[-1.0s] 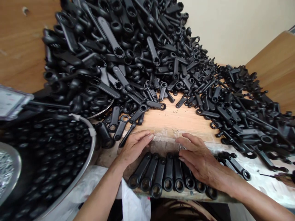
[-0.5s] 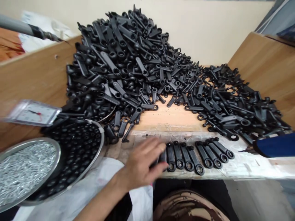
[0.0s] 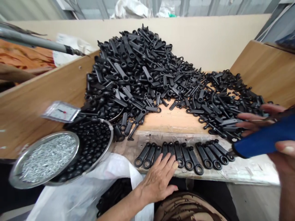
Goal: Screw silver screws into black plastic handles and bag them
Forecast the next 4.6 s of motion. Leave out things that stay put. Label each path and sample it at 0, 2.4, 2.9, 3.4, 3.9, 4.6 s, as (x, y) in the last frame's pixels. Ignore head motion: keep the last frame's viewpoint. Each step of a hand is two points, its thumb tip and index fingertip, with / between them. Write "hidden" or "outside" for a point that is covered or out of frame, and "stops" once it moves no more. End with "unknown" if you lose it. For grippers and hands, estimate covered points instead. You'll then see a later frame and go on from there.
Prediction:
blue electric screwdriver: (267, 139) outside outside outside outside hidden
bunch of black plastic handles: (159, 154) (159, 154) (169, 158) (167, 157) (170, 155) (135, 181)
bunch of black plastic handles: (210, 154) (210, 154) (204, 158) (202, 162) (201, 163) (188, 173)
left hand: (175, 189)/(178, 164) (163, 160)/(163, 143) (170, 151)/(169, 135) (176, 151)/(179, 137) (176, 144)/(178, 141) (151, 136)/(155, 126)
right hand: (268, 137)/(262, 109) outside (199, 155)/(196, 137) (185, 151)/(183, 142) (184, 150)/(186, 145) (164, 155)/(161, 149)

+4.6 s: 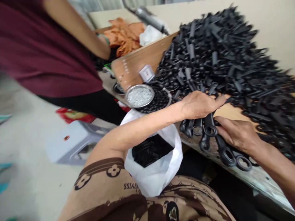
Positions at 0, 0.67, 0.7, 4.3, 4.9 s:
bunch of black plastic handles: (199, 127) (92, 155) (94, 156) hidden hidden
bunch of black plastic handles: (232, 154) (147, 159) (148, 157) hidden hidden
left hand: (216, 107)/(217, 103) (100, 130)/(99, 125) (101, 130)/(100, 125) unknown
right hand: (217, 128)/(213, 124) (134, 152)/(137, 149) (136, 150)/(139, 147) outside outside

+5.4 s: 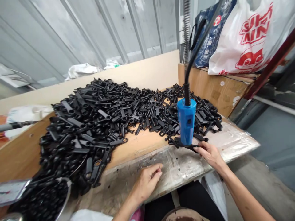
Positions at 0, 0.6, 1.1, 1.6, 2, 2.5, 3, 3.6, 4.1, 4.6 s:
black plastic handle: (195, 148) (158, 177) (124, 184) (118, 186) (113, 190) stops
black plastic handle: hidden hidden (171, 144) (158, 153) (121, 189) (121, 191) (118, 192) stops
left hand: (160, 172)/(163, 170) (159, 181)/(160, 172) (121, 189)/(123, 182) (119, 190)/(120, 184) (127, 194)/(129, 182) (123, 197)/(129, 191) (123, 199)/(122, 190) (124, 195)/(122, 189) stops
right hand: (195, 148)/(198, 152) (162, 197)/(164, 199) (178, 150)/(177, 146) (167, 160)/(168, 155) (132, 209)/(130, 202) (137, 180)/(137, 183) (135, 184)/(136, 187) (138, 182)/(139, 185) (126, 174)/(123, 176) (123, 176)/(122, 177)

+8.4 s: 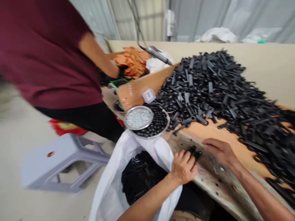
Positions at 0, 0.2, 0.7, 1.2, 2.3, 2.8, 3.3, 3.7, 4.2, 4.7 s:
black plastic handle: hidden hidden hidden hidden (290, 196) (261, 191) (220, 181) (212, 169) (208, 165) (205, 164)
black plastic handle: hidden hidden hidden hidden outside (282, 201) (247, 188) (243, 190) (226, 175) (227, 178)
left hand: (196, 167)/(195, 160) (196, 166)/(196, 158) (196, 165)/(195, 158) (195, 165)/(195, 158) (211, 170)/(212, 162) (255, 178)/(256, 169) (216, 166)/(229, 165) (231, 198)/(229, 192) (216, 187)/(226, 183) (206, 179)/(220, 183)
right hand: (208, 146)/(205, 149) (198, 144)/(196, 145) (195, 147)/(194, 150) (196, 148)/(194, 150) outside outside/(284, 201) (258, 199)/(247, 188) (249, 204)/(243, 189) (230, 190)/(225, 182) outside

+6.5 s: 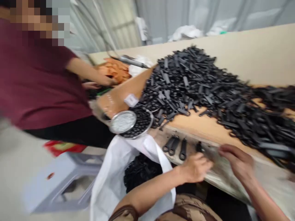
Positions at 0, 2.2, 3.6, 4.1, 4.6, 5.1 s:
black plastic handle: (200, 149) (197, 150) (196, 151) (192, 148) (192, 148) (194, 150)
black plastic handle: hidden hidden hidden (226, 124) (215, 138) (218, 150)
black plastic handle: hidden hidden hidden hidden (228, 136) (232, 145)
left hand: (209, 173)/(212, 169) (204, 174)/(200, 168) (199, 171)/(202, 170) (192, 161)/(199, 161) (193, 161)/(200, 161) (215, 156)/(214, 144)

